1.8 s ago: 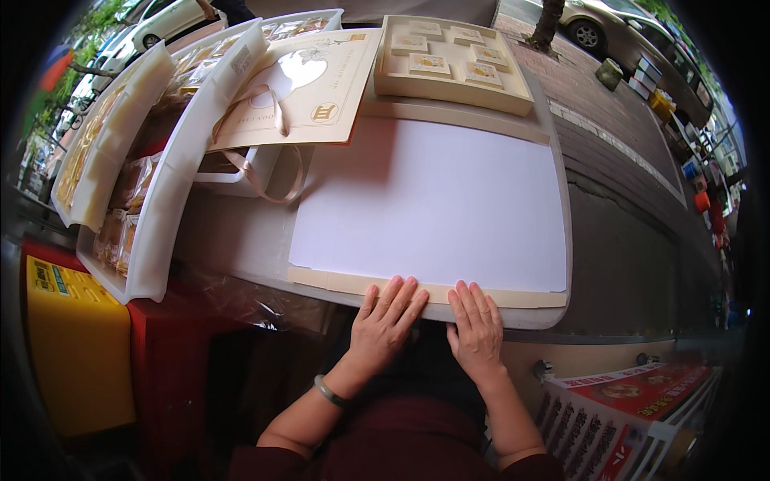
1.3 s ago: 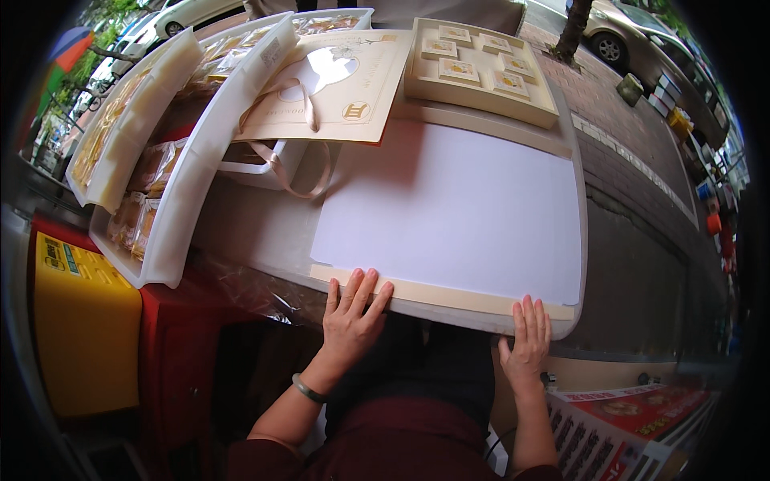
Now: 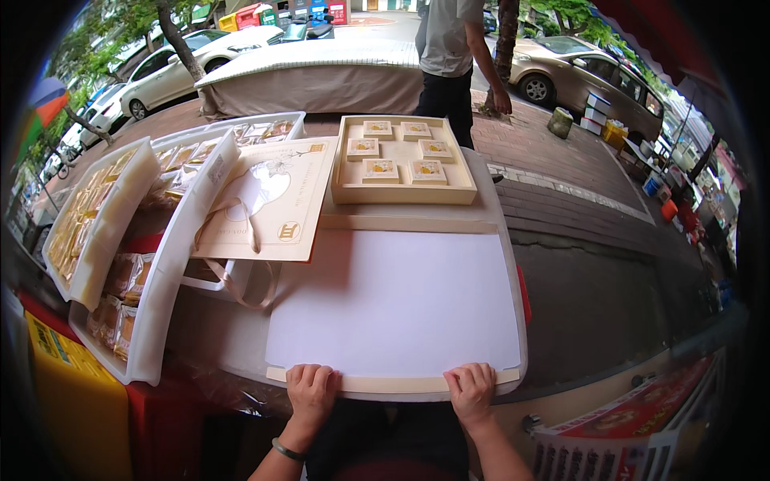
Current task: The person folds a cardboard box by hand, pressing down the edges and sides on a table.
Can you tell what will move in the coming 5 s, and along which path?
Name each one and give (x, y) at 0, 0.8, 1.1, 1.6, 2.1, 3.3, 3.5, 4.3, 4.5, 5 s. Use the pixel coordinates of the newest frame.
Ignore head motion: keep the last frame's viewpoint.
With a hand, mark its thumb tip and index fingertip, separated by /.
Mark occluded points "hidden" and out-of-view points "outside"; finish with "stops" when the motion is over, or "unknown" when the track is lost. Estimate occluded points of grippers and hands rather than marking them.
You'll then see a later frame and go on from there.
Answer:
white and cream cardboard box blank: (395, 301) (401, 301) (406, 302) (403, 302) (400, 300) (392, 297) (392, 298) (383, 290) stops
left hand: (334, 374)/(330, 373) (327, 404)/(330, 383) (320, 396)/(321, 380) (319, 396)/(309, 371) (323, 392)/(322, 370) (343, 400)/(354, 377) (314, 396)/(321, 376) (358, 390)/(353, 361) (366, 391)/(361, 362) (359, 397)/(366, 367)
right hand: (444, 375)/(451, 375) (441, 405)/(441, 374) (459, 405)/(468, 373) (454, 404)/(460, 372) (455, 403)/(470, 368) (461, 402)/(456, 368) (473, 404)/(476, 367) (421, 399)/(430, 381) (401, 405)/(413, 375) (409, 401)/(403, 368)

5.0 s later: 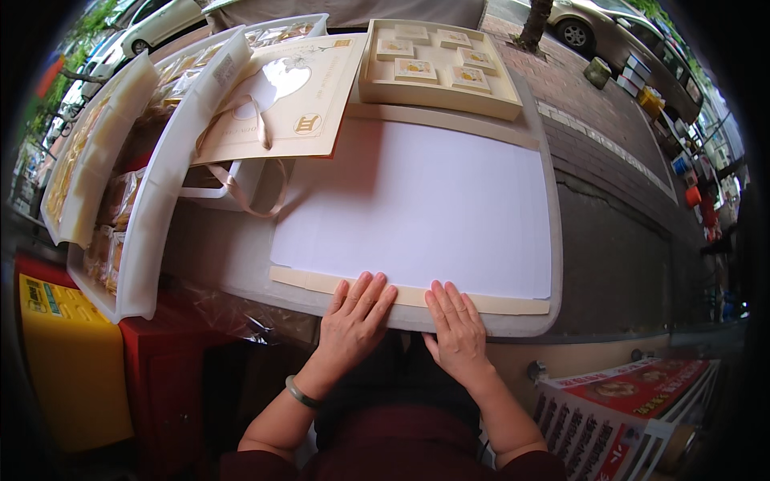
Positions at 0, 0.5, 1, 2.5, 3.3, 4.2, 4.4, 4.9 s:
white and cream cardboard box blank: (417, 202) (416, 204) (413, 218) (413, 215) (416, 215) stops
left hand: (377, 321)/(389, 286) (346, 325)/(325, 279) (353, 315)/(356, 301) (366, 301)/(355, 295) (346, 323)/(355, 283) (392, 336)/(402, 286) (359, 332)/(365, 287) (383, 344)/(391, 294)
right hand: (432, 331)/(431, 291) (472, 334)/(496, 296) (464, 329)/(471, 312) (450, 305)/(464, 305) (442, 339)/(465, 295) (405, 342)/(424, 290) (434, 341)/(452, 293) (432, 346)/(446, 297)

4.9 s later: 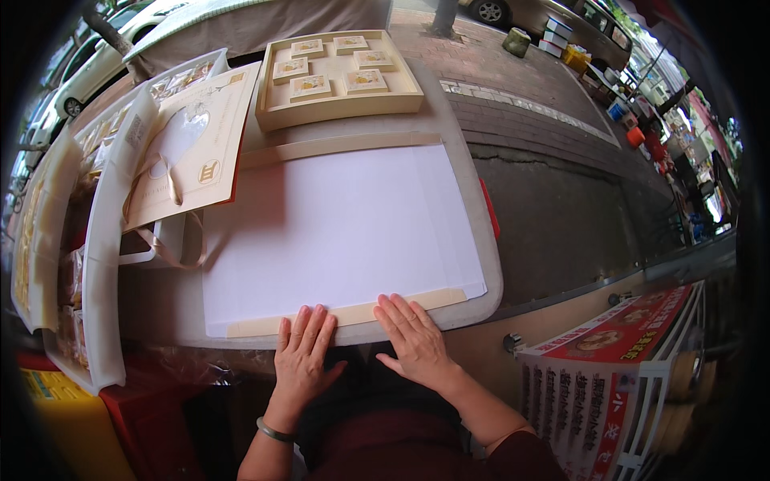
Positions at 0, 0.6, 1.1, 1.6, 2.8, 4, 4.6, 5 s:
white and cream cardboard box blank: (340, 231) (334, 225) (330, 227) (335, 232) (378, 263) (383, 260) (379, 254) (377, 253)
left hand: (337, 362)/(328, 314) (314, 362)/(292, 312) (297, 362)/(266, 316) (328, 357)/(307, 328) (270, 312)/(271, 284) (262, 324)/(257, 295) (269, 314)/(271, 306) (279, 314)/(280, 298)
right hand: (384, 353)/(380, 305) (399, 344)/(412, 292) (413, 344)/(425, 292) (377, 343)/(386, 311) (444, 344)/(462, 308) (508, 314)/(509, 310) (494, 307)/(497, 294) (481, 307)/(487, 290)

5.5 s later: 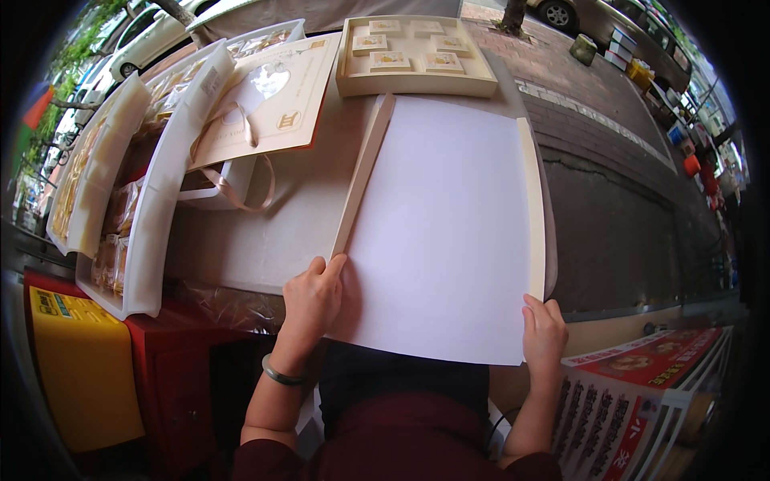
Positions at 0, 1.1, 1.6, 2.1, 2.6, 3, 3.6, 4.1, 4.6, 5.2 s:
white and cream cardboard box blank: (442, 226) (436, 223) (431, 223) (430, 205) (429, 197) (420, 191) (419, 194) (424, 185) stops
left hand: (334, 275)/(341, 257) (313, 316)/(343, 292) (316, 312)/(333, 297) (333, 292)/(310, 265) (392, 316)/(412, 290) (403, 311)/(415, 287) (359, 317)/(373, 298) (394, 312)/(376, 271) (386, 285)/(390, 255) (410, 313)/(414, 273)
right hand: (527, 311)/(528, 295) (521, 354)/(520, 317) (520, 334)/(515, 319) (509, 308)/(535, 290) (451, 318)/(446, 292) (421, 310)/(423, 290) (480, 322)/(490, 297) (469, 304)/(490, 284) (463, 286)/(469, 267) (435, 307)/(438, 277)

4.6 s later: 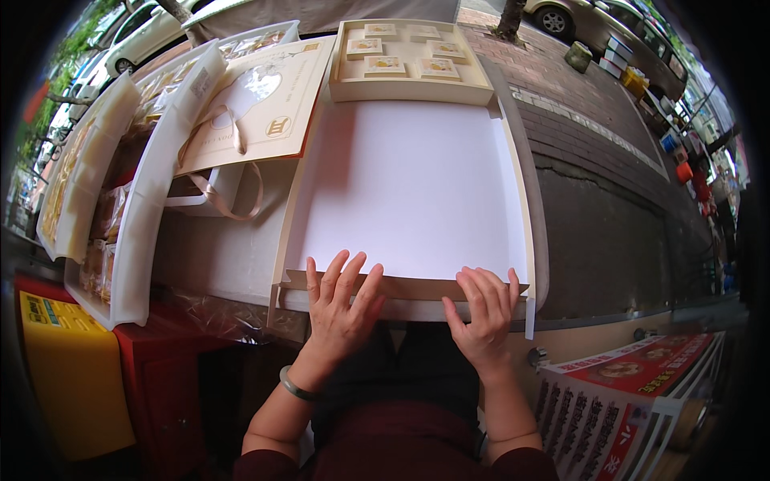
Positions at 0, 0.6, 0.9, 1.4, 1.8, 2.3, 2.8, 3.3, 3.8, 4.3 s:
left hand: (374, 297)/(378, 267) (398, 325)/(403, 286) (386, 337)/(396, 280) (344, 333)/(351, 282) (348, 337)/(350, 285) (345, 284)/(355, 270) (373, 313)/(375, 302) (372, 304)/(367, 299) (377, 303)/(372, 299) (393, 339)/(399, 293)
right hand: (453, 298)/(459, 280) (424, 319)/(427, 290) (410, 343)/(424, 282) (455, 336)/(473, 287) (450, 336)/(471, 286) (464, 284)/(466, 275) (427, 321)/(426, 308) (427, 309)/(436, 308) (425, 301)/(438, 298) (429, 302)/(441, 301)

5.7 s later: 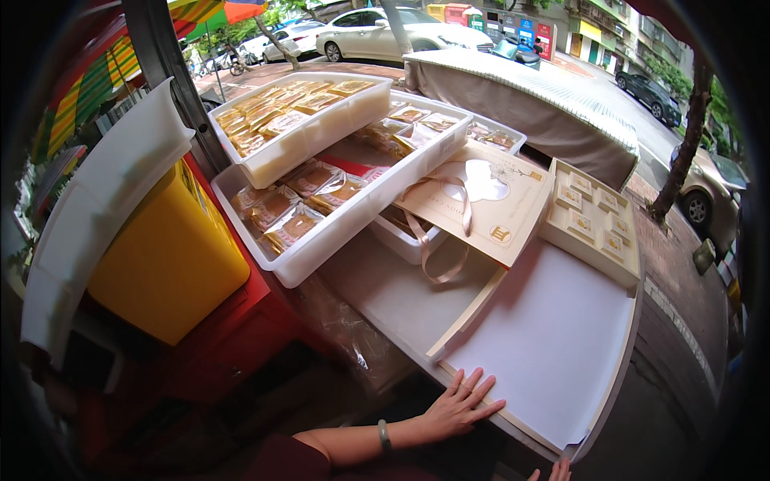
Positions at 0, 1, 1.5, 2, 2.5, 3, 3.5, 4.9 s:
left hand: (470, 425)/(506, 398) (454, 420)/(480, 406) (423, 393)/(447, 379) (439, 412)/(454, 398) (473, 431)/(496, 410) (450, 414)/(475, 386) (451, 415)/(475, 396) (458, 406)/(475, 398)
right hand: (535, 469)/(551, 462) (492, 440)/(497, 422) (528, 466)/(537, 452) (522, 463)/(526, 466) (491, 433)/(504, 413) (494, 444)/(516, 425) (498, 446)/(518, 427) (503, 443)/(516, 432)

